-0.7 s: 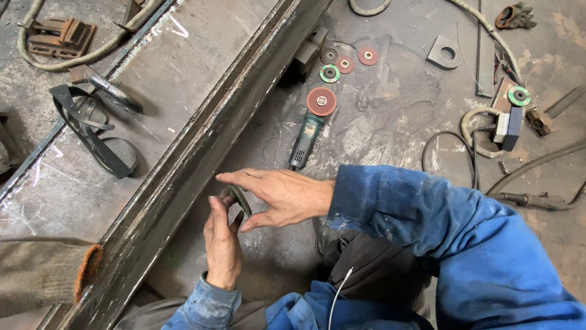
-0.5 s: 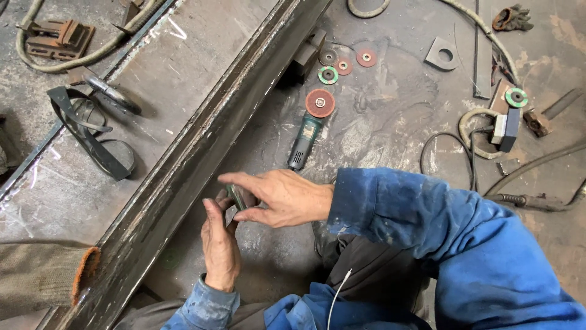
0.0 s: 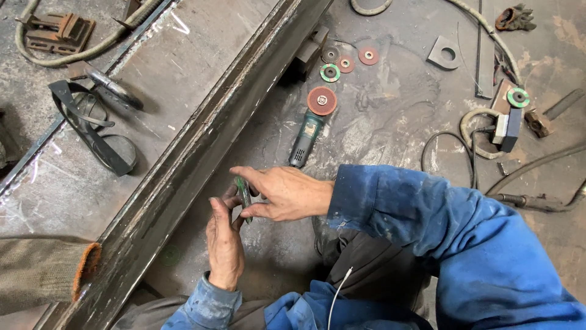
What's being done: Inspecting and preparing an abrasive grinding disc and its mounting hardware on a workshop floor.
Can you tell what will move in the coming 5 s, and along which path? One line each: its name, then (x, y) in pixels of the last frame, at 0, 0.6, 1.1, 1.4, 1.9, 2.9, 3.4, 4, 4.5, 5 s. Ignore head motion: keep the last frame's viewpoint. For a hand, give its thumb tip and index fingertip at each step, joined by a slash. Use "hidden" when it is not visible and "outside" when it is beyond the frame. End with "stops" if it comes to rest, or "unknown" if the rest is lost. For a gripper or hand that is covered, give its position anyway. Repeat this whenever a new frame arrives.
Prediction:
green-labeled abrasive grinding disc: (244, 196) (235, 189) (232, 188) (234, 188) (242, 190) (257, 209) (257, 198) (235, 191) (234, 189) (233, 186)
left hand: (210, 204)/(238, 193) (204, 204)/(234, 191) (197, 210)/(232, 191) (198, 210)/(232, 191) (196, 214)/(238, 195) (218, 210)/(254, 191) (221, 206)/(251, 196) (210, 202)/(236, 186) stops
right hand: (245, 218)/(234, 168) (245, 228)/(241, 202) (252, 236)/(250, 213) (258, 243)/(253, 215) (275, 243)/(261, 219) (250, 175)/(262, 178) (241, 195)/(245, 175) (241, 223)/(240, 202) (244, 229)/(249, 215) (243, 219)/(251, 213)

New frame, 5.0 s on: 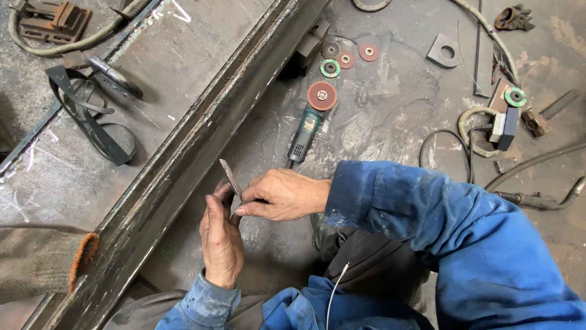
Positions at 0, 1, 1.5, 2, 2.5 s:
left hand: (206, 201)/(232, 182) (209, 201)/(233, 180) (216, 201)/(240, 186) (221, 197)/(241, 192) (223, 196)/(231, 188)
right hand: (241, 216)/(250, 209) (238, 200)/(251, 208) (237, 188)/(249, 182) (240, 214)/(248, 192) (240, 217)/(244, 188)

